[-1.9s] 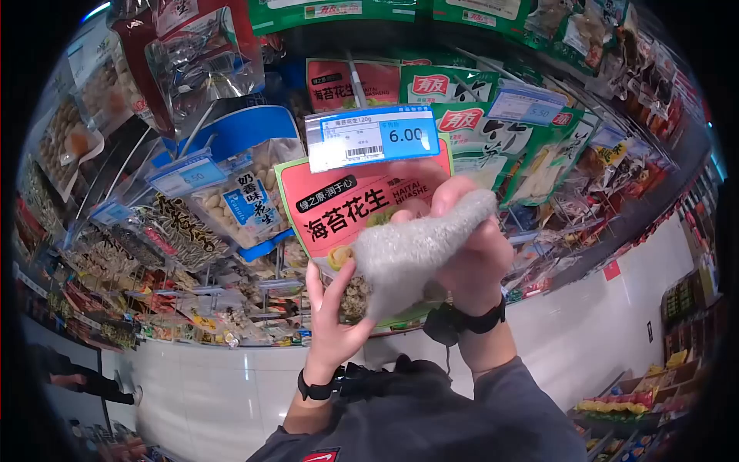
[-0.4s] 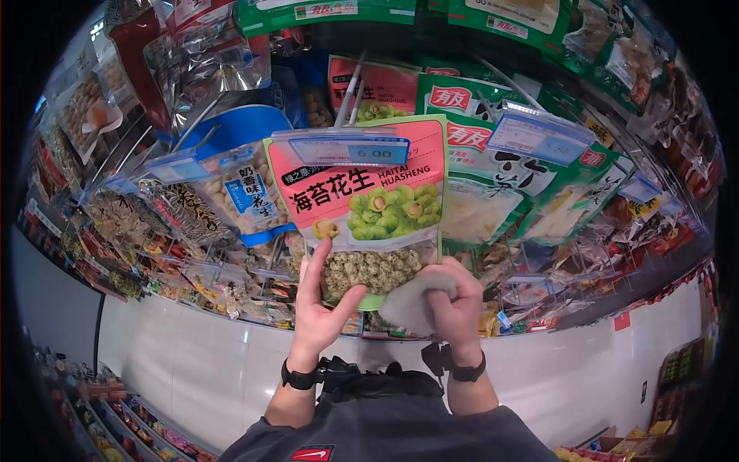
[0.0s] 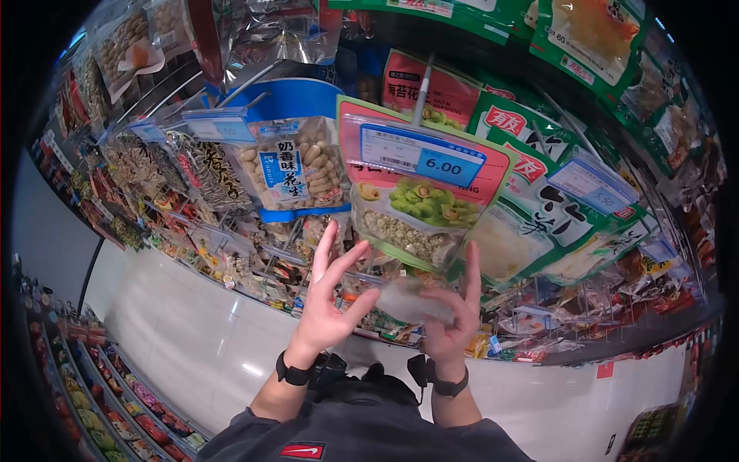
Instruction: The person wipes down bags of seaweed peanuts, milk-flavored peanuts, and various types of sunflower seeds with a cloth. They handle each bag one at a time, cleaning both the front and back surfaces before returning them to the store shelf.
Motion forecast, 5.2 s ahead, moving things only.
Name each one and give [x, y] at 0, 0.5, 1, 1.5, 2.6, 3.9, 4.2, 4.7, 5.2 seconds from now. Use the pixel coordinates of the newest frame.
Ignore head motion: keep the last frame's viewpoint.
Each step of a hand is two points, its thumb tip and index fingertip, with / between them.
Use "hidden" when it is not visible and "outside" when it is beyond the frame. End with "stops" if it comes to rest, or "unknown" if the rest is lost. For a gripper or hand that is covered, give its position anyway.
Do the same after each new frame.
gray cleaning cloth: [410, 301] [306, 259] [294, 238] [276, 276] [281, 370] [210, 329] [263, 324] [234, 340] [224, 322]
blue milk-flavored peanut bag: [289, 156] [272, 159] [266, 169] [247, 184] [219, 303] [204, 242] [210, 243] stops
left hand: [373, 293]/[366, 247] [260, 231]/[252, 206] [232, 225]/[235, 223] [214, 233]/[204, 226] [190, 337]/[221, 327] [195, 286]/[218, 280] [220, 310]/[241, 290] [195, 292]/[231, 284] [193, 291]/[236, 281]
right hand: [430, 308]/[426, 289] [329, 254]/[320, 236] [309, 226]/[307, 214] [296, 271]/[291, 252] [305, 364]/[294, 340] [212, 363]/[198, 343] [263, 350]/[258, 331] [238, 363]/[228, 347] [233, 364]/[207, 339]

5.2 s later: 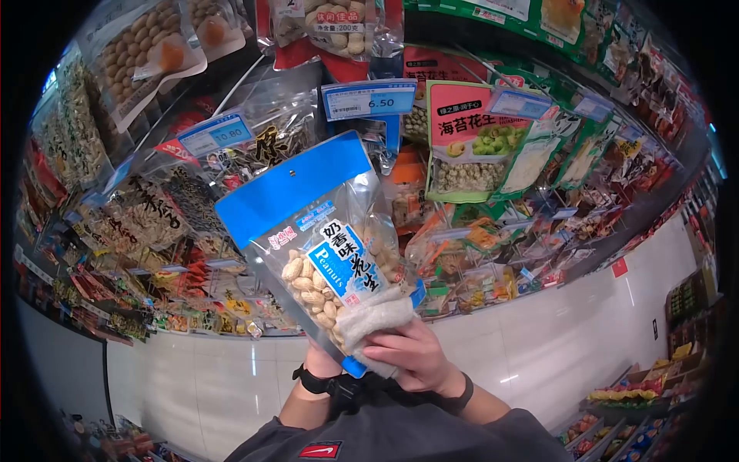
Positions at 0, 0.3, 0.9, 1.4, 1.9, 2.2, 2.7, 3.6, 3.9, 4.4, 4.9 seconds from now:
gray cleaning cloth: [373, 321] [399, 292] [383, 297] [407, 269] [348, 295] [386, 245] [341, 338] [396, 306] [408, 305] [448, 291] [486, 276]
blue milk-flavored peanut bag: [324, 252] [324, 262] [333, 268] [353, 282] [370, 272] [372, 293] [338, 270] [307, 269] [333, 289] [415, 276] [378, 269]
left hand: [308, 316]/[342, 287] [309, 318]/[344, 295] [307, 309]/[350, 292] [330, 308]/[364, 291] [336, 314]/[373, 294] [352, 326]/[388, 305] [333, 331]/[349, 294] [288, 325]/[319, 295] [347, 322]/[357, 282] [371, 303]/[350, 270] [343, 304]/[364, 288]
right hand: [398, 360]/[367, 348] [411, 335]/[392, 302] [395, 337]/[374, 316] [407, 322]/[386, 295] [396, 338]/[346, 328] [416, 295]/[380, 267] [395, 360]/[355, 358] [411, 347]/[387, 335] [422, 336]/[404, 315] [443, 320]/[439, 292] [500, 306]/[502, 273]

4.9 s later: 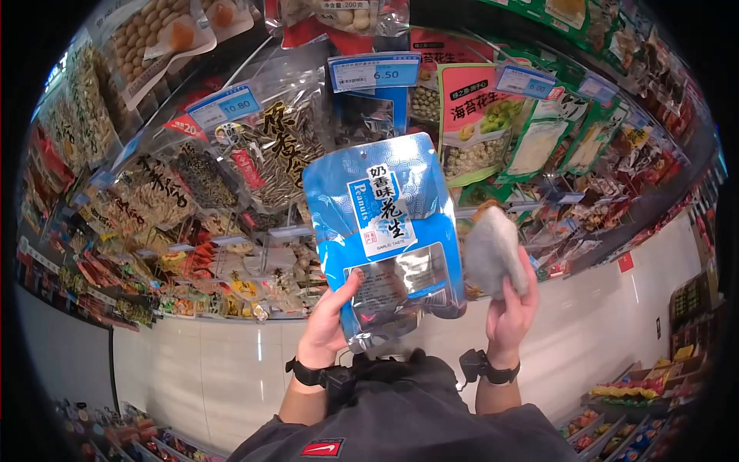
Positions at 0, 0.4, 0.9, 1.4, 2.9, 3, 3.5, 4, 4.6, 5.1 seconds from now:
gray cleaning cloth: [493, 251] [416, 299] [413, 292] [432, 266] [373, 300] [413, 258] [442, 231] [384, 240] [434, 193] [402, 249]
blue milk-flavored peanut bag: [386, 240] [360, 232] [342, 228] [332, 227] [368, 235] [367, 239] [381, 248] [375, 246] [372, 251] [324, 231]
left hand: [350, 275]/[371, 260] [334, 268]/[367, 250] [314, 273]/[350, 248] [295, 273]/[347, 247] [392, 343]/[396, 300] [388, 340]/[393, 312] [402, 351]/[400, 302] [397, 345]/[399, 316] [387, 344]/[388, 314] [340, 304]/[347, 271]
right hand: [507, 281]/[509, 248] [423, 341]/[401, 326] [420, 331]/[401, 311] [421, 317]/[404, 300] [407, 341]/[376, 334] [423, 314]/[399, 296] [427, 287]/[418, 260] [399, 294]/[374, 280] [437, 251]/[412, 221] [416, 294]/[394, 264]

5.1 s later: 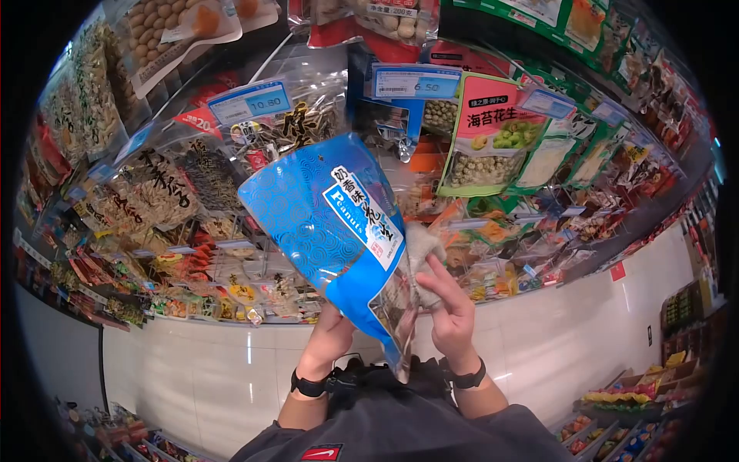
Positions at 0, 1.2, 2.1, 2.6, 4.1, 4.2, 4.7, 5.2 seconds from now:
gray cleaning cloth: [424, 260] [469, 213] [454, 189] [451, 190] [419, 166] [416, 170] [441, 192] [356, 242]
blue milk-flavored peanut bag: [344, 240] [403, 201] [403, 178] [401, 175] [401, 173] [400, 172] [407, 156] [389, 142]
left hand: [358, 314]/[366, 281] [398, 255]/[348, 197] [400, 234]/[352, 172] [404, 238]/[349, 175] [403, 218]/[350, 152] [398, 216]/[350, 155] [399, 197]/[358, 145] [322, 227]/[314, 201]
right hand: [435, 304]/[416, 275] [514, 197]/[495, 143] [518, 149]/[465, 142] [504, 157]/[463, 143] [463, 137]/[434, 119] [458, 146]/[432, 128] [458, 178]/[449, 166] [387, 242]/[376, 219]

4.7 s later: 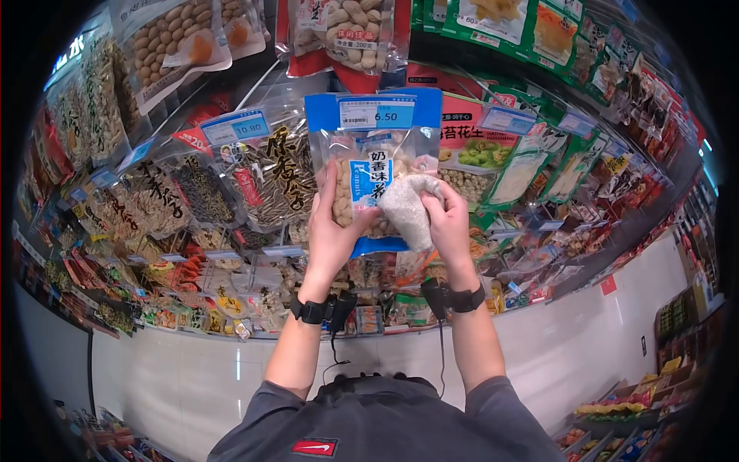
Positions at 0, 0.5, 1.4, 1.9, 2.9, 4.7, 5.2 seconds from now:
gray cleaning cloth: [408, 208] [327, 253] [298, 227] [291, 290] [352, 289] [259, 304] [241, 326]
blue milk-flavored peanut bag: [374, 176] [355, 164] stops
clear sunflower seed bag with red label: [271, 171] [271, 171] [251, 175] [196, 214] [279, 264] [227, 248] [236, 257]
left hand: [368, 213]/[332, 165] [298, 239]/[291, 215] [233, 221]/[226, 214] [201, 266]/[224, 238] [235, 293]/[267, 266] [206, 284]/[242, 265] [277, 361]/[262, 311]
right hand: [423, 195]/[416, 183] [354, 253]/[345, 232] [312, 206]/[308, 197] [304, 271]/[293, 260] [353, 336]/[340, 317] [259, 339]/[246, 322] [252, 359]/[237, 348]

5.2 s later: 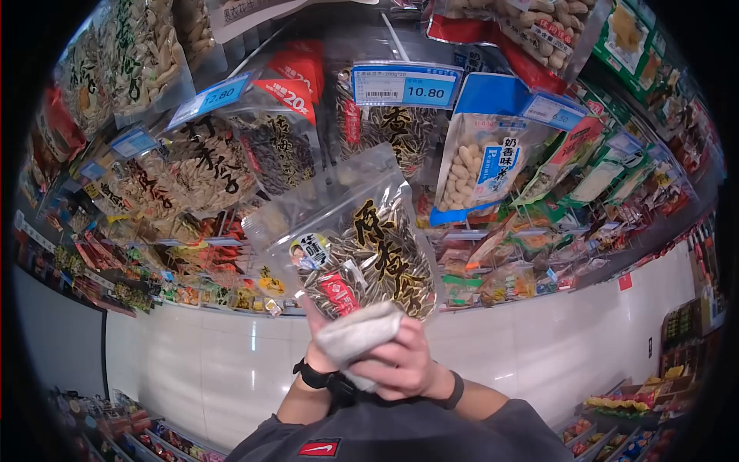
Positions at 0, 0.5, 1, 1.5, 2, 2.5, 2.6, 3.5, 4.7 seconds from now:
gray cleaning cloth: [358, 337] [363, 331] [382, 319] [382, 308] [444, 263] [413, 282] [426, 278] [450, 245] [431, 244]
clear sunflower seed bag with red label: [352, 252] [360, 249] [357, 243] [351, 249] [368, 273] [373, 275] [377, 280] [397, 290] [393, 301]
left hand: [374, 363]/[376, 314] [288, 293]/[374, 293] [305, 287]/[360, 259] [300, 289]/[358, 265] [309, 296]/[358, 266] [382, 350]/[384, 285] [389, 359]/[394, 298] [398, 356]/[406, 303] [391, 359]/[403, 312]
right hand: [373, 374]/[358, 365] [383, 372]/[367, 363] [393, 365]/[374, 355] [396, 353]/[383, 341] [440, 303]/[439, 285] [422, 330]/[407, 316] [435, 321]/[425, 306] [450, 294]/[442, 267] [436, 301]/[421, 273]

